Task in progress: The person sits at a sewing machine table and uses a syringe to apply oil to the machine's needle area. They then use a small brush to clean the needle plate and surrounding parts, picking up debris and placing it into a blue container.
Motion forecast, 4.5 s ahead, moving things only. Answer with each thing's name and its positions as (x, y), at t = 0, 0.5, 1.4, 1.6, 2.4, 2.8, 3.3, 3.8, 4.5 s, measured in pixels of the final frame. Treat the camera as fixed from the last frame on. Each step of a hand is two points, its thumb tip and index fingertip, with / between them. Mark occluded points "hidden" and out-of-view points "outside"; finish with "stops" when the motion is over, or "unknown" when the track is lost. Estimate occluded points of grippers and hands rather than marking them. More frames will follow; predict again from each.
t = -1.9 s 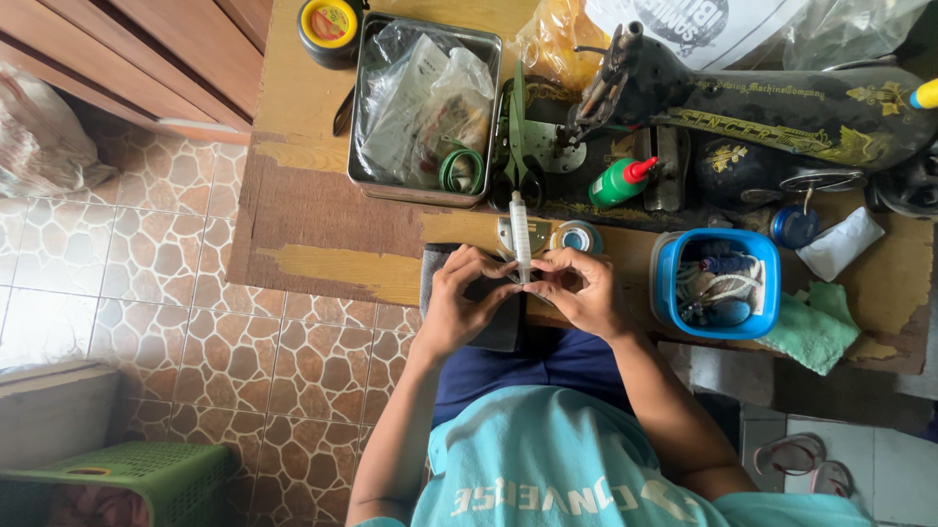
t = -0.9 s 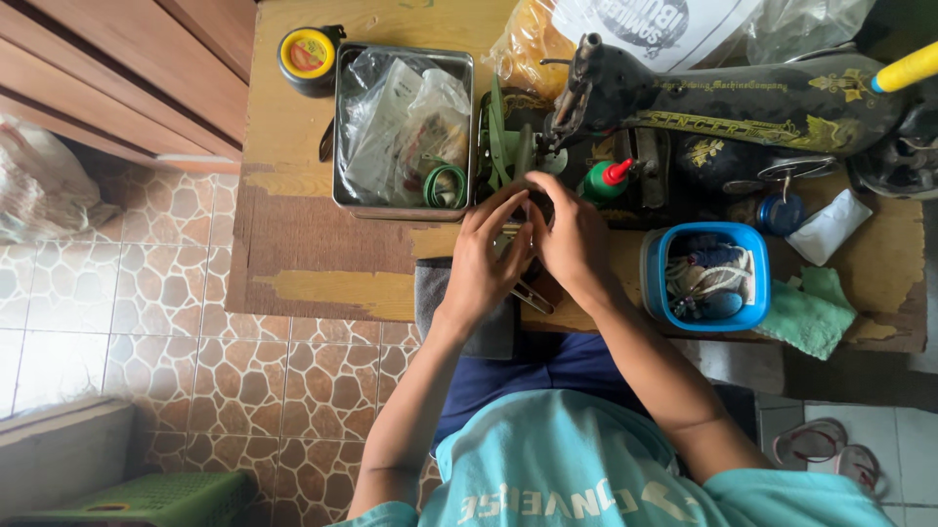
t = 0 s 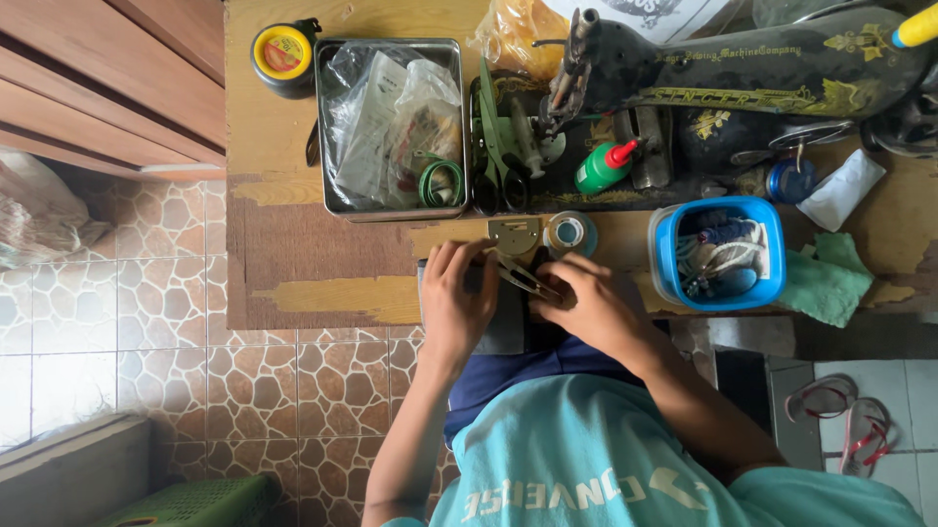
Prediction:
small metal thread snips: (528, 280) (539, 291) (590, 273) (603, 263) (604, 270) (604, 240) (592, 251) (591, 232) (582, 251)
small yellow tape roll: (569, 231) (569, 231) (569, 231) (571, 229) (502, 237) (506, 244) (526, 250) stops
left hand: (491, 259)/(491, 240) (479, 294)/(470, 267) (576, 274)/(566, 246) (589, 260)/(570, 217) (512, 261)/(487, 225) (516, 263)/(490, 221) (539, 270)/(519, 228) (540, 271)/(520, 231) (531, 262)/(514, 224)
right hand: (535, 304)/(542, 277) (544, 307)/(551, 289) (585, 300)/(587, 277) (589, 293)/(596, 268) (590, 284)/(586, 263) (590, 259)/(584, 246) (583, 263)/(575, 259) (592, 248)/(580, 245) (582, 265)/(575, 244)

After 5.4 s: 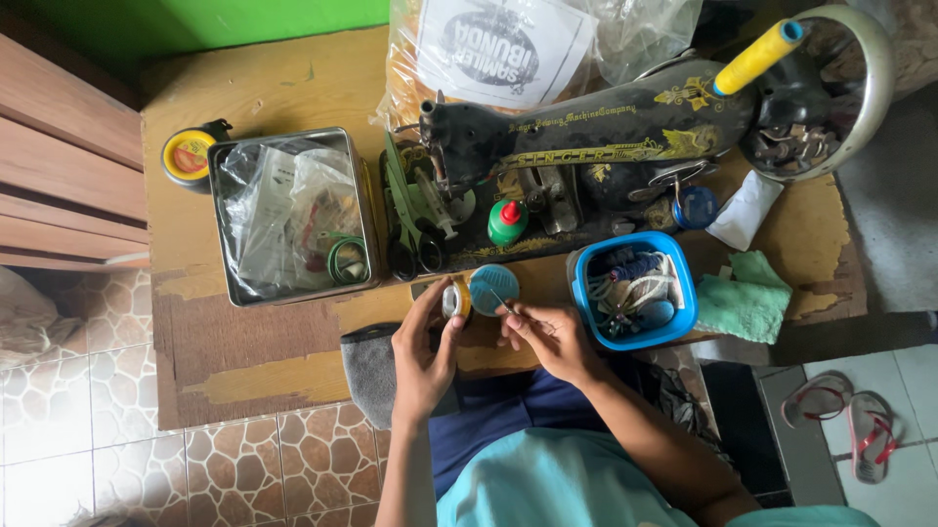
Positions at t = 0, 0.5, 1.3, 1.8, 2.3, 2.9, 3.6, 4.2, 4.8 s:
small yellow tape roll: (456, 300) (471, 313) (462, 304) (459, 315) (466, 312) (462, 307) (446, 301) (462, 299) (466, 306)
left hand: (461, 316)/(446, 278) (485, 326)/(457, 289) (472, 322)/(452, 281) (463, 327)/(446, 291) (472, 322)/(452, 289) (473, 322)/(451, 282) (463, 316)/(436, 279) (476, 321)/(455, 277) (475, 328)/(455, 284)
right hand: (511, 321)/(498, 315) (496, 333)/(494, 312) (498, 325)/(498, 304) (498, 329)/(497, 303) (499, 329)/(497, 306) (508, 325)/(501, 300) (509, 320)/(505, 297) (505, 322)/(496, 297) (503, 329)/(500, 305)

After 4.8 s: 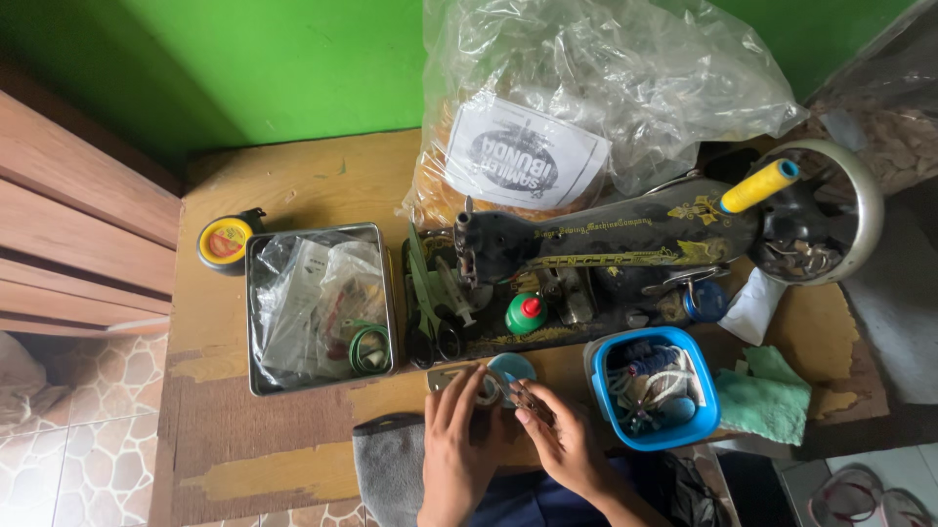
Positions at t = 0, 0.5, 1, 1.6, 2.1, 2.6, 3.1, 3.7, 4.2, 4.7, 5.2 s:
small metal thread snips: (525, 400) (512, 396) (526, 393) (522, 386) (525, 385) (520, 383) (519, 383) (478, 400) (486, 402) (497, 419) (497, 419)
small yellow tape roll: (488, 389) (478, 385) (479, 390) (497, 382) (502, 370) (500, 370) (444, 370) (432, 370) (439, 374) (464, 377) (482, 391)
left hand: (496, 411)/(478, 366) (487, 407)/(461, 365) (490, 409)/(466, 367) (487, 402)/(469, 368) (491, 395)/(481, 374) (498, 401)/(492, 376) (447, 394)/(438, 380) (436, 394)/(430, 381) (450, 395)/(440, 378) (459, 402)/(455, 386) (474, 417)/(469, 400)
right hand: (521, 412)/(517, 386) (520, 413)/(515, 385) (524, 400)/(522, 372) (524, 395)/(522, 369) (523, 393)/(524, 369) (517, 395)/(521, 372) (516, 391)/(517, 367) (484, 413)/(485, 385) (489, 412)/(494, 390) (474, 446)/(492, 382) (500, 415)/(509, 409)

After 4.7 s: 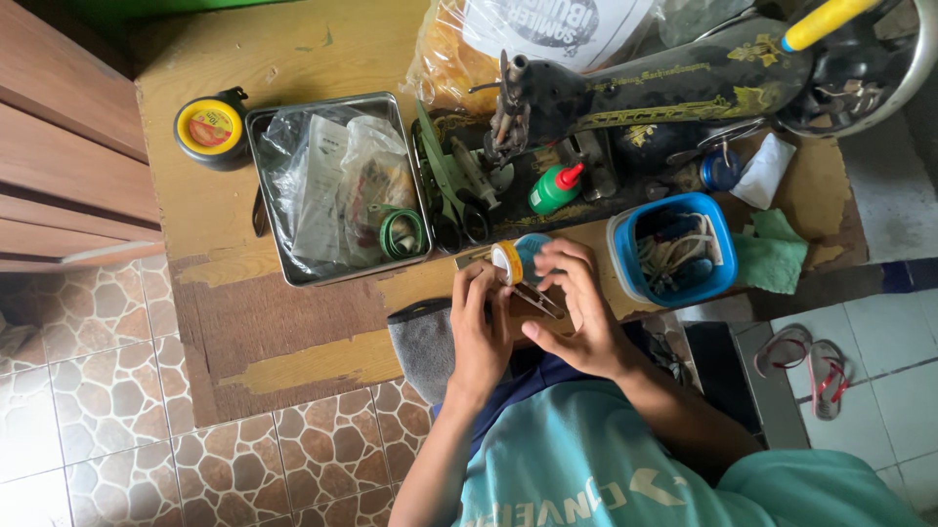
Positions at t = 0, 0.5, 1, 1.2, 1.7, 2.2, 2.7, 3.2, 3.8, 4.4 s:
small yellow tape roll: (507, 263) (528, 274) (540, 277) (539, 276) (538, 271) (538, 267) (600, 263) (588, 255) (584, 249) (579, 242)
left hand: (503, 288)/(499, 272) (522, 300)/(519, 284) (531, 302)/(527, 282) (530, 298)/(527, 279) (530, 296)/(527, 275) (534, 291)/(531, 273) (591, 288)/(591, 271) (582, 279)/(579, 264) (578, 276)/(582, 256) (574, 272)/(580, 247)
right hand: (530, 327)/(543, 264) (547, 296)/(555, 290) (552, 302)/(561, 246) (550, 302)/(551, 258) (557, 297)/(562, 249) (609, 284)/(607, 255) (719, 168)/(721, 176) (721, 158)/(707, 175) (714, 159)/(705, 178) (713, 165)/(702, 183)

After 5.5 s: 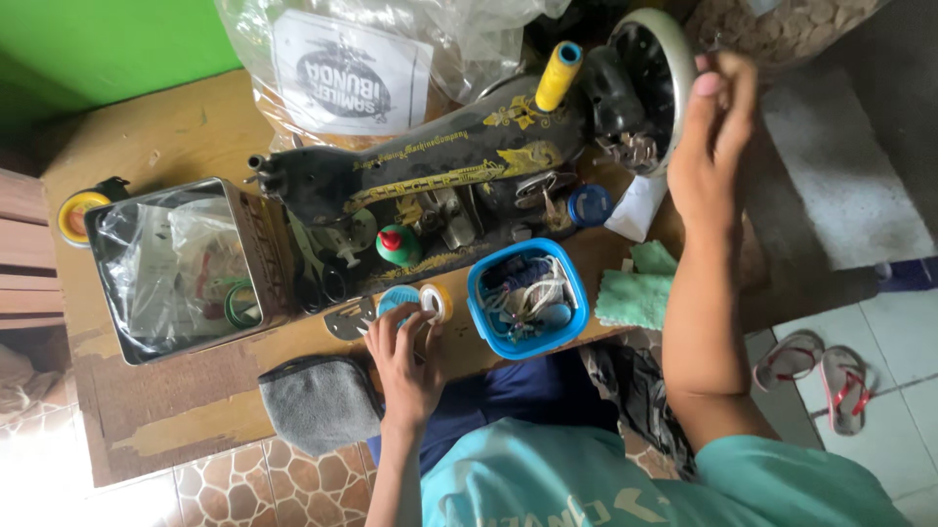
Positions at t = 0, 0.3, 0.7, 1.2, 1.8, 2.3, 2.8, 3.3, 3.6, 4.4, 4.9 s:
small yellow tape roll: (435, 303) (433, 300) (437, 300) (435, 298) (433, 303) (440, 305) (438, 309) (421, 305) (426, 316) (396, 308) (398, 299)
sewing machine handwheel: (646, 94) (661, 94) (661, 95) (659, 87) (656, 85) (637, 73) (646, 106) (648, 118) stops
left hand: (437, 328)/(425, 311) (435, 327)/(425, 309) (436, 322)/(426, 308) (436, 323)/(425, 307) (434, 326)/(423, 312) (436, 328)/(428, 313) (436, 328)/(427, 316) (431, 322)/(411, 306) (440, 334)/(388, 302) (415, 327)/(386, 295) (408, 322)/(385, 284)
right hand: (708, 78)/(697, 68) (699, 95)/(696, 28) (705, 111)/(706, 44) (670, 155)/(682, 107) (711, 104)/(698, 46) (677, 79)/(668, 35) (682, 143)/(680, 104) (526, 317)/(512, 321) (530, 304)/(518, 293) (525, 289)/(517, 274) (520, 277)/(517, 259)

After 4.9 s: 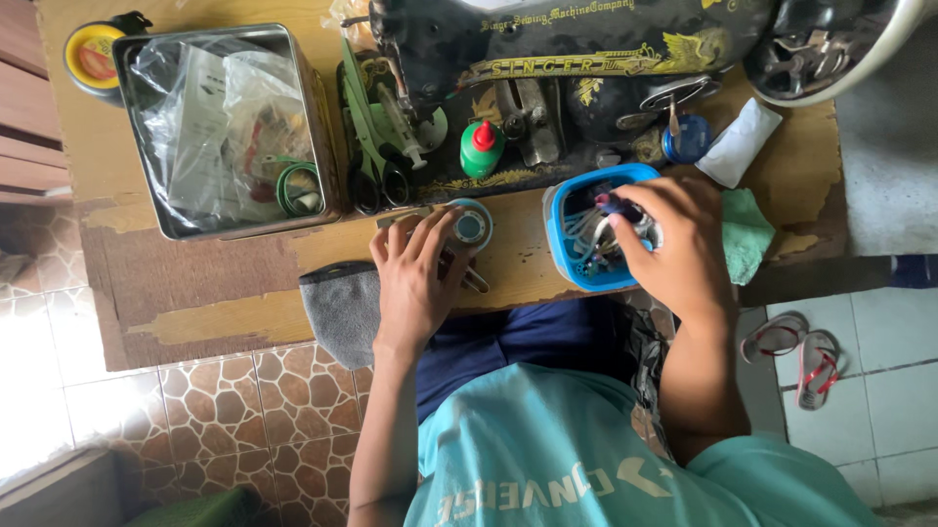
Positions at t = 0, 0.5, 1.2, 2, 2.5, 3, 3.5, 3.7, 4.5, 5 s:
small metal thread snips: (466, 274) (466, 274) (466, 274) (466, 274) (466, 274) (466, 274) (466, 274) (466, 274) (460, 246) (448, 238)
dark blue thread spool: (617, 205) (626, 195) (595, 214) stops
left hand: (472, 254)/(454, 207) (466, 249)/(453, 203) (470, 249)/(449, 213) (468, 234)/(438, 194) (473, 246)/(439, 201) (462, 248)/(429, 204) (454, 258)/(438, 233) (423, 242)/(415, 234) (406, 241)/(400, 234) (440, 254)/(438, 248)
right hand: (614, 218)/(618, 196) (624, 209)/(634, 183) (646, 211)/(647, 202) (597, 199)/(615, 181) (616, 193)/(625, 189) (594, 209)/(607, 187) (587, 207)/(608, 184) (523, 245)/(531, 235) (481, 265)/(482, 257) (469, 267)/(466, 250)

